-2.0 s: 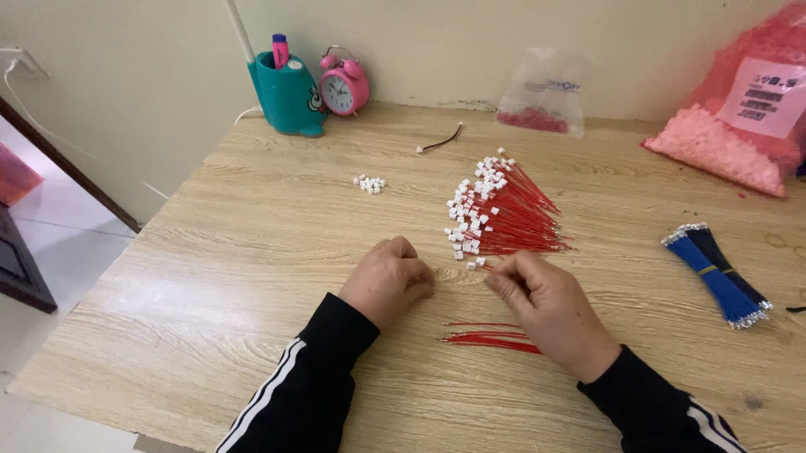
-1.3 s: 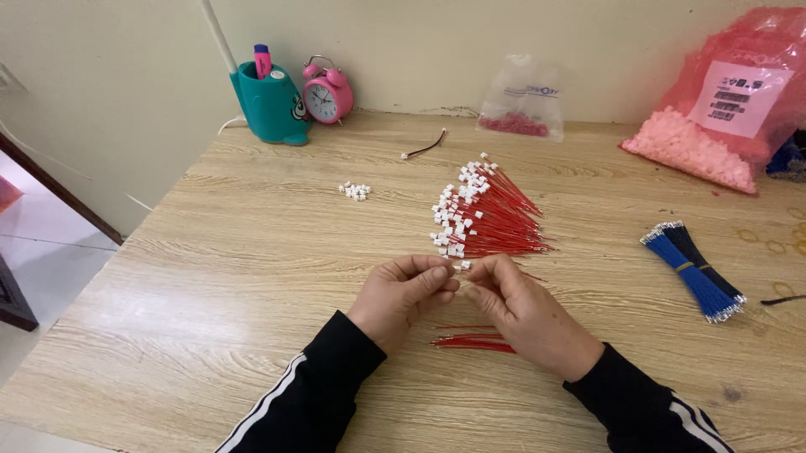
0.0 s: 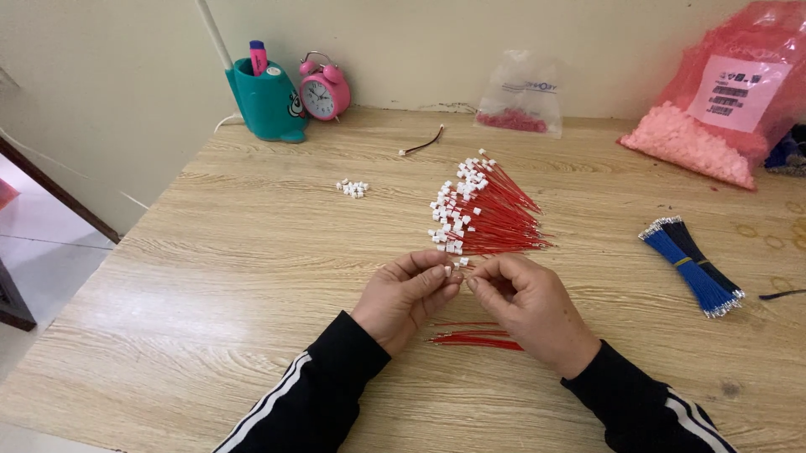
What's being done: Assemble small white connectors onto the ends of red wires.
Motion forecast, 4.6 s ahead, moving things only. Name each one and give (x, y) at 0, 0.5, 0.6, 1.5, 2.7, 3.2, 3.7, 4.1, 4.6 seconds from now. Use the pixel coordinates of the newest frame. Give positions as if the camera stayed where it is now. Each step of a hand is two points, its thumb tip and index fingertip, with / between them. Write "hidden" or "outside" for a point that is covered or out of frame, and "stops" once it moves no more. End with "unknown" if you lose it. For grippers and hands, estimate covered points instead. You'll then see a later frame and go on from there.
small bunch of red wires: (477, 338) (477, 338) (477, 338) (477, 338) (466, 319) (477, 303) (470, 317) (461, 336) (499, 300)
red wire: (462, 276) (463, 278) (463, 279) (477, 272) (494, 281) (494, 281) (494, 281) (494, 281) hidden
left hand: (442, 271)/(445, 260) (443, 275)/(446, 264) (445, 275)/(447, 264) (425, 253)/(421, 229) (423, 270)/(427, 251) (414, 265)/(418, 246) (407, 271)/(410, 253) (382, 320)/(386, 299) (429, 337)/(424, 300)
right hand: (471, 282)/(469, 281) (471, 284)/(472, 286) (471, 284)/(473, 285) (477, 259)/(471, 239) (478, 323)/(484, 322) (476, 318)/(489, 316) (461, 337)/(483, 321) (475, 334)/(489, 329) (489, 289)/(477, 300)

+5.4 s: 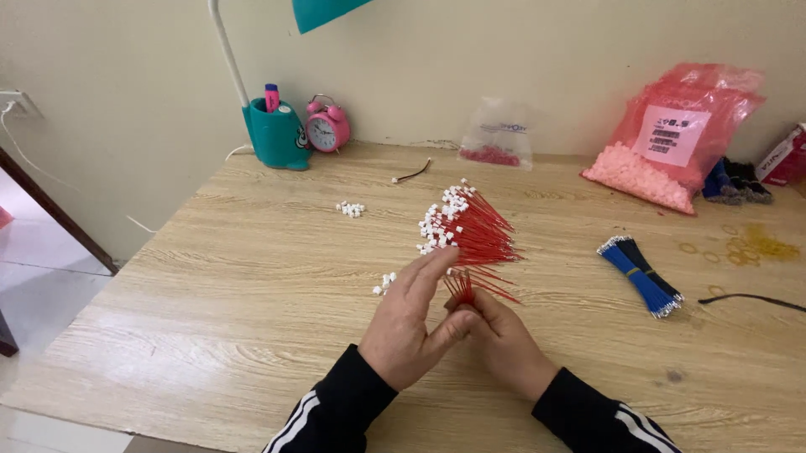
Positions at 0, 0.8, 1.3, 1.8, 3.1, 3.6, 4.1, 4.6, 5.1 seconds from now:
small bunch of red wires: (462, 292) (445, 289) (459, 280) (457, 280) (465, 274) (467, 276) (468, 277) (467, 279) (460, 272)
left hand: (472, 313)/(458, 252) (432, 290)/(433, 286) (355, 289)/(355, 274) (379, 290)/(376, 283) (422, 275)/(430, 266) (428, 281)/(432, 270) (431, 286)/(436, 274) (434, 288)/(437, 274) (426, 272)/(426, 257)
right hand: (460, 308)/(450, 313) (442, 296)/(445, 307) (449, 285)/(447, 288) (450, 289)/(447, 290) (448, 279)/(444, 278) (451, 283)/(447, 284) (453, 287)/(453, 287) (453, 290)/(457, 294) (452, 280)/(449, 281)

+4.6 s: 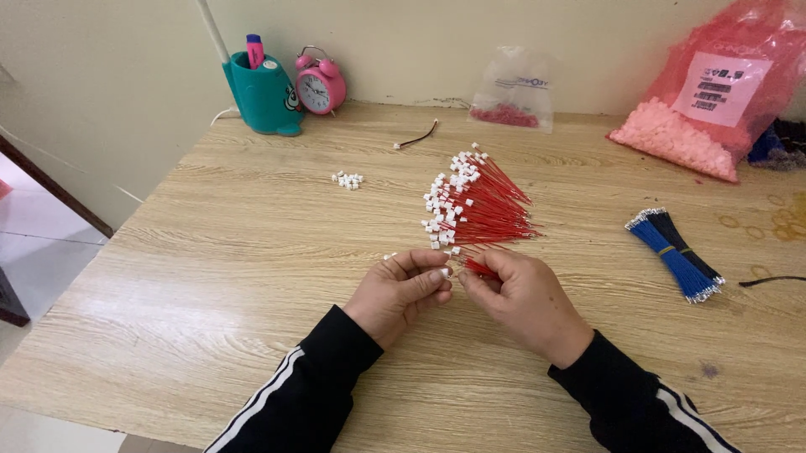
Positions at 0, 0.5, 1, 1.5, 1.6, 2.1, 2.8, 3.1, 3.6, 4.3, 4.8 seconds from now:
small bunch of red wires: (481, 269) (473, 260) (505, 232) (476, 259) (475, 260) (473, 267) (487, 267) (481, 266) (486, 265) (481, 268) (480, 272)
left hand: (442, 276)/(445, 258) (433, 257)/(432, 239) (398, 281)/(384, 270) (420, 269)/(419, 258) (437, 267)/(440, 254) (450, 273)/(450, 271) (446, 269)/(448, 265) (452, 272)/(452, 273) (436, 269)/(445, 260) (438, 266)/(442, 262) (445, 266)/(444, 260)
right hand: (464, 280)/(469, 284) (462, 268)/(459, 268) (498, 237)/(483, 235) (469, 264)/(462, 269) (466, 268)/(464, 277) (466, 274)/(465, 280) (466, 275)/(463, 269) (463, 278)/(459, 268) (467, 270)/(463, 268) (465, 277)/(464, 275) (462, 276)/(465, 277)

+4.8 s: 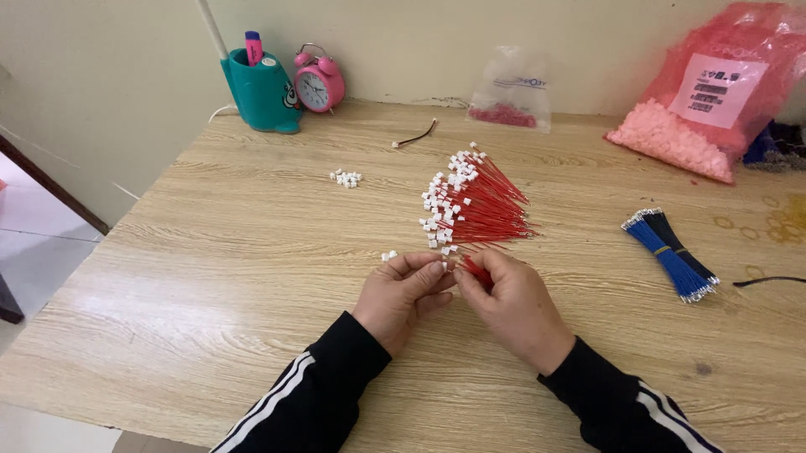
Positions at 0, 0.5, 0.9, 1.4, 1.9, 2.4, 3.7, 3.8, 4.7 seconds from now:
small bunch of red wires: (477, 271) (470, 271) (469, 270) (467, 264) (518, 217) (480, 252) (486, 264) stops
red wire: (455, 268) hidden hidden hidden (463, 283) (463, 283) hidden hidden hidden
left hand: (442, 264)/(441, 259) (443, 266)/(441, 261) (444, 264)/(443, 253) (449, 266)/(448, 256) (375, 255)/(383, 230) (384, 266)/(383, 248) (445, 275)/(448, 255) (446, 278)/(447, 261) (439, 274)/(442, 260)
right hand: (459, 274)/(462, 276) (456, 274)/(457, 278) (454, 273)/(455, 279) (460, 268)/(456, 273) (514, 228)/(514, 227) (475, 258)/(465, 267) (468, 272)/(463, 269) (468, 273)/(463, 269) (464, 279)/(463, 275)

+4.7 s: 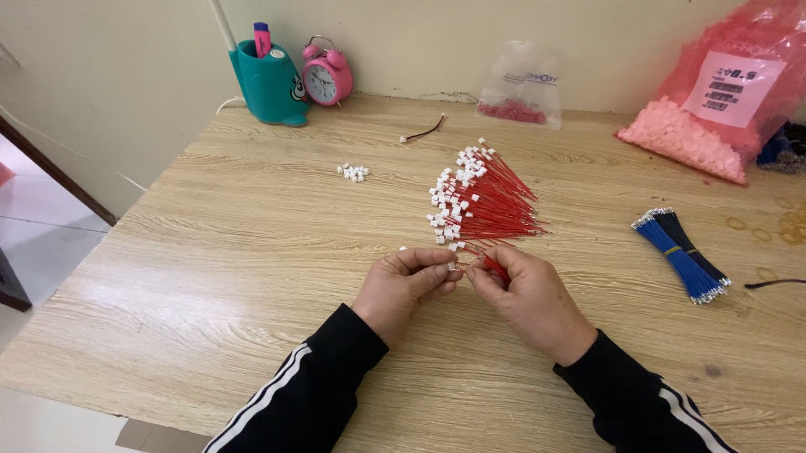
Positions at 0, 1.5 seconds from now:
small bunch of red wires: (494, 266) (527, 220)
red wire: (465, 271) (492, 277)
left hand: (446, 270)/(450, 256) (423, 237)/(438, 221)
right hand: (472, 275)/(470, 271) (521, 224)/(506, 226)

